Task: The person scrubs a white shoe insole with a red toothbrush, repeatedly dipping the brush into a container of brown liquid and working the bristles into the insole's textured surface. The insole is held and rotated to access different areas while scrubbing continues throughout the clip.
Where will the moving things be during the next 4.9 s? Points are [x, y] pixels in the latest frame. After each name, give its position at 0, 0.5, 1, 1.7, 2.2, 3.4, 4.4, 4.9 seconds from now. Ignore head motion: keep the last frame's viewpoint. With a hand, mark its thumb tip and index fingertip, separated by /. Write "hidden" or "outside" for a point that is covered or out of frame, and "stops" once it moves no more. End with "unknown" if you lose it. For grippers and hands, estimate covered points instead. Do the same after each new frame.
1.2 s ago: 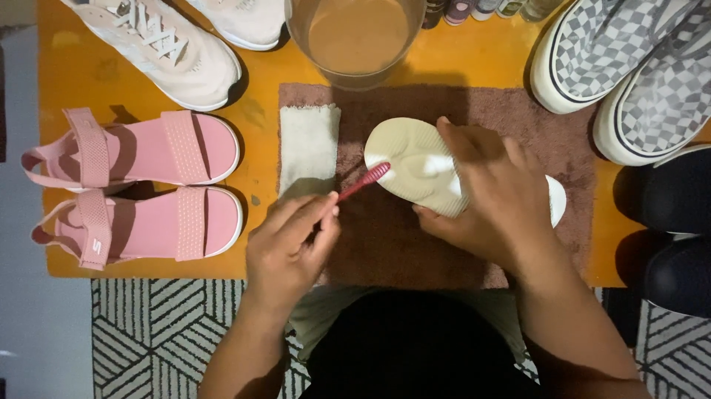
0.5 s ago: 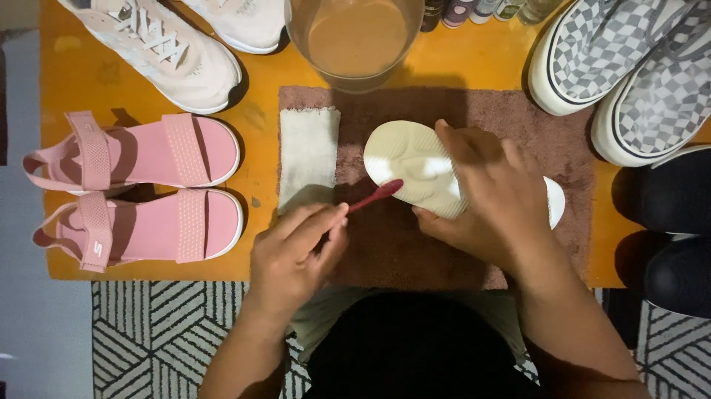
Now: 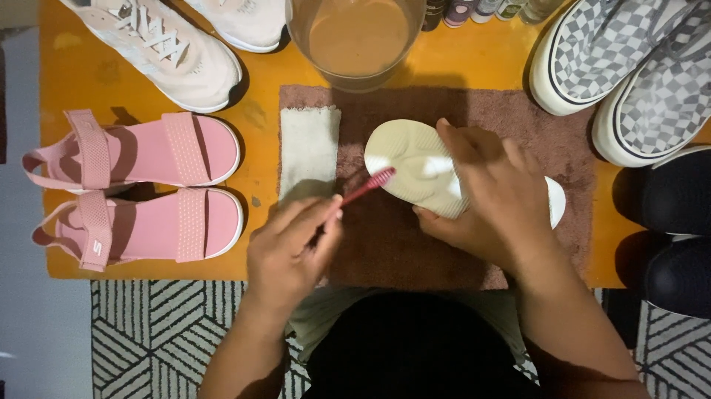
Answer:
red toothbrush: [355, 194] [351, 190] [365, 205] [348, 197] [368, 213] [372, 210] [369, 214] [350, 215]
white shoe insole: [458, 177] [458, 176] [457, 177] [459, 177] [457, 178] [457, 178] [456, 178] [462, 202]
left hand: [338, 217]/[335, 202] [331, 209]/[331, 195] [344, 228]/[344, 211] [325, 220]/[326, 206] [347, 232]/[349, 215] [352, 228]/[355, 219] [349, 239]/[351, 218] [346, 244]/[347, 220]
right hand: [418, 210]/[441, 121] [417, 209]/[444, 119] [415, 216]/[443, 119] [417, 214]/[443, 118] [432, 207]/[441, 126] [426, 218]/[443, 123] [413, 211]/[437, 118] [429, 226]/[508, 132]

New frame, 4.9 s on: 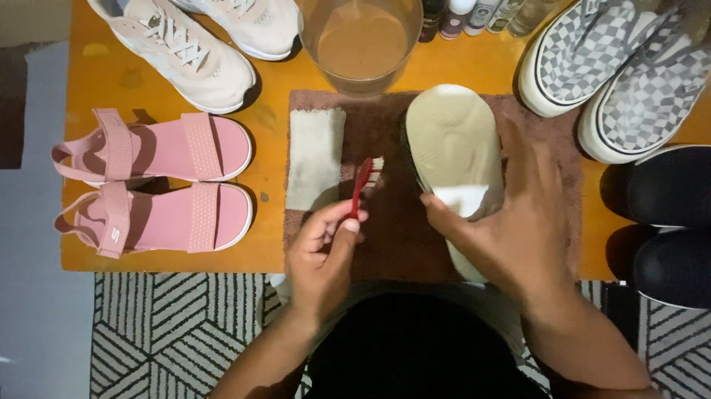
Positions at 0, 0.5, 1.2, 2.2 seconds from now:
red toothbrush: [358, 197] [399, 184] [386, 199] [401, 204]
white shoe insole: [460, 180] [438, 215] [446, 197] [444, 196]
left hand: [353, 223]/[355, 202] [391, 208]/[404, 199] [370, 220]/[373, 210] [381, 221]/[381, 214]
right hand: [430, 203]/[499, 115] [426, 219]/[507, 152] [433, 212]/[450, 170] [428, 212]/[449, 167]

